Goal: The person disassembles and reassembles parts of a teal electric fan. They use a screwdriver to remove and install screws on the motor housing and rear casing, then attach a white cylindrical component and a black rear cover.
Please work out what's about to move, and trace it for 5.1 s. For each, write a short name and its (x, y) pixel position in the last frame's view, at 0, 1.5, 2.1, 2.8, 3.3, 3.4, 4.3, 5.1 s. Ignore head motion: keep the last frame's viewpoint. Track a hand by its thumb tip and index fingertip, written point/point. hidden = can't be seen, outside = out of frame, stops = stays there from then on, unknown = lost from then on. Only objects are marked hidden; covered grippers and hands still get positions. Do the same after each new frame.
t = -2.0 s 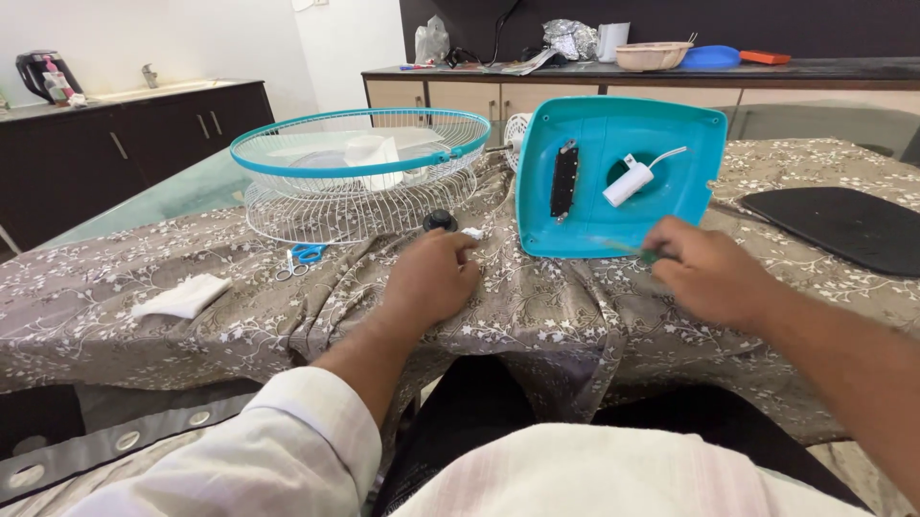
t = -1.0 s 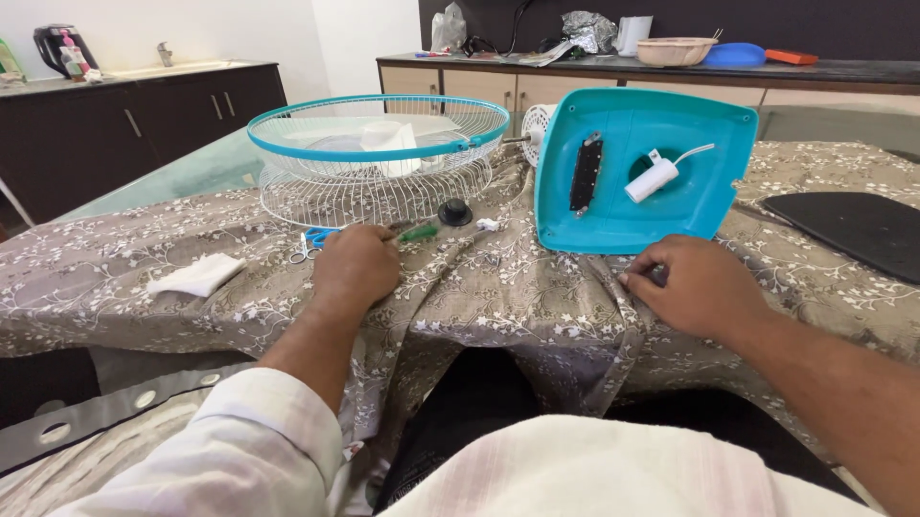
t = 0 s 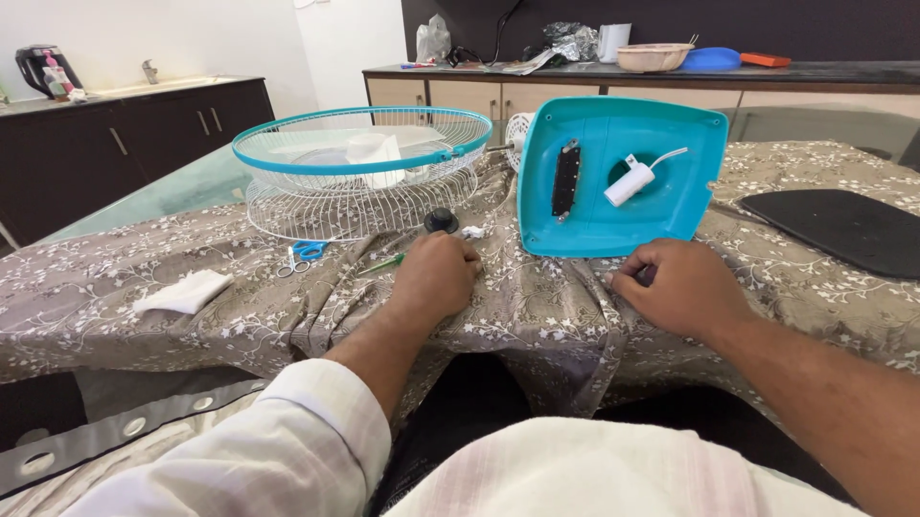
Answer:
black vented cover plate: (842, 228) (842, 228) (837, 216) (907, 57) (649, 114) (643, 129) (634, 173) (632, 182)
left hand: (479, 267)/(474, 268) (479, 263)/(476, 258) (539, 246)/(501, 190) (526, 219)/(480, 191) (518, 199)/(506, 178) (534, 210)/(507, 179) (535, 236)/(507, 191) (536, 221)/(502, 208)
right hand: (613, 284)/(626, 281) (818, 263)/(859, 254) (833, 251)/(878, 287) outside/(919, 134) (677, 223)/(698, 175) (674, 233)/(700, 185) (687, 230)/(688, 207) (688, 222)/(709, 221)

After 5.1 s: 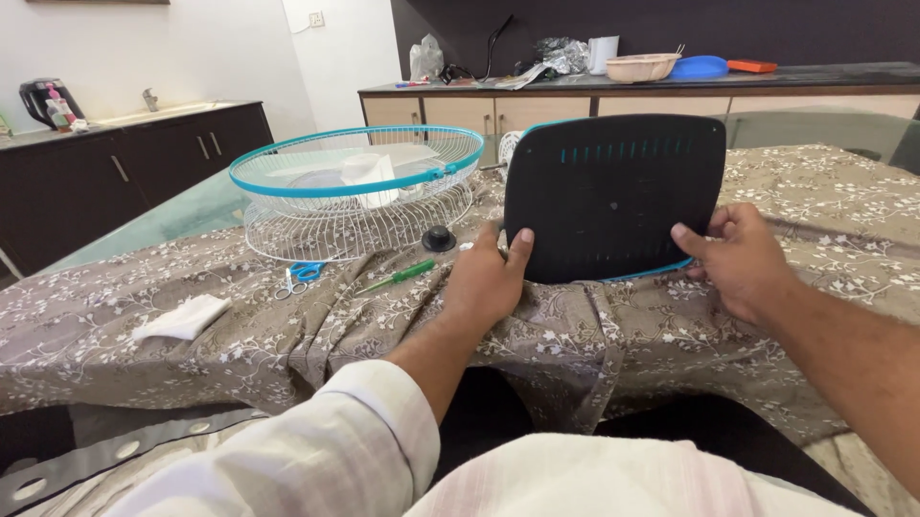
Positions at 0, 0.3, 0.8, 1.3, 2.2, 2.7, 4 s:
left hand: (529, 233)/(496, 221) (537, 214)/(489, 177) (536, 211)/(488, 159) (531, 206)/(503, 192) (541, 219)/(509, 201) (550, 219)/(512, 196) (557, 202)/(523, 170)
right hand: (681, 228)/(702, 227) (707, 206)/(695, 223) (692, 214)/(681, 204) (680, 228)/(683, 223) (685, 220)/(674, 231) (677, 206)/(675, 212) (668, 171)/(670, 156)

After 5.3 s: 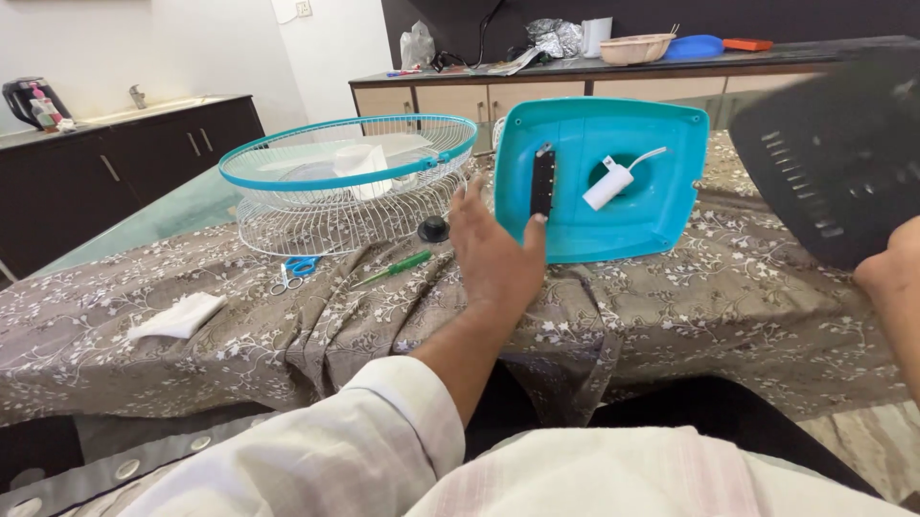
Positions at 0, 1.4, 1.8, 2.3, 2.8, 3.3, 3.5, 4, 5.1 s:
green-handled screwdriver: (392, 269) (392, 269) (421, 260) (445, 184) (650, 232) (652, 194) (646, 195) (642, 195) (626, 169)
black vented cover plate: (841, 155) (867, 233) stops
left hand: (537, 219)/(474, 175) (516, 243)/(477, 195) (409, 250)/(400, 240) (448, 191)/(450, 177) (626, 222)/(644, 214) (606, 211)/(584, 141) (614, 216)/(604, 144) (616, 217)/(605, 153) (618, 216)/(606, 156)
right hand: (859, 131)/(854, 144) (603, 186)/(613, 205) (560, 276)/(582, 279) (597, 213)/(594, 244) (656, 190)/(633, 225) (660, 185)/(635, 197) (650, 186)/(629, 198) (652, 187)/(625, 199) (639, 179)/(650, 203)

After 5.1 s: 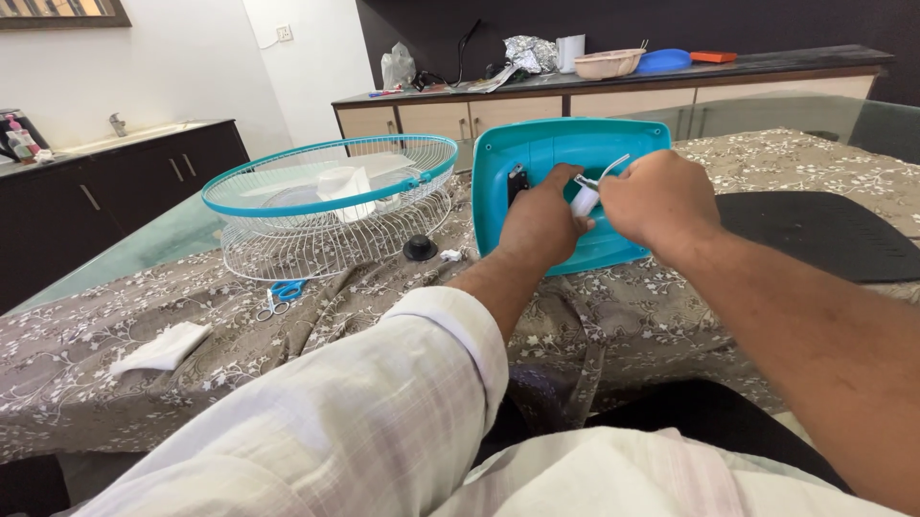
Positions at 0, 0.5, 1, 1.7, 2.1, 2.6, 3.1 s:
left hand: (592, 227)/(576, 170) (592, 227)/(579, 171) (593, 227)/(577, 172) (594, 229)/(576, 173) (592, 221)/(575, 167) (592, 207)/(578, 163) (588, 252)/(561, 177)
right hand: (608, 192)/(620, 214) (600, 197)/(613, 185) (601, 192)/(614, 193) (602, 193)/(609, 193) (609, 200)/(620, 187) (642, 285)/(640, 260) (611, 259)/(622, 244)

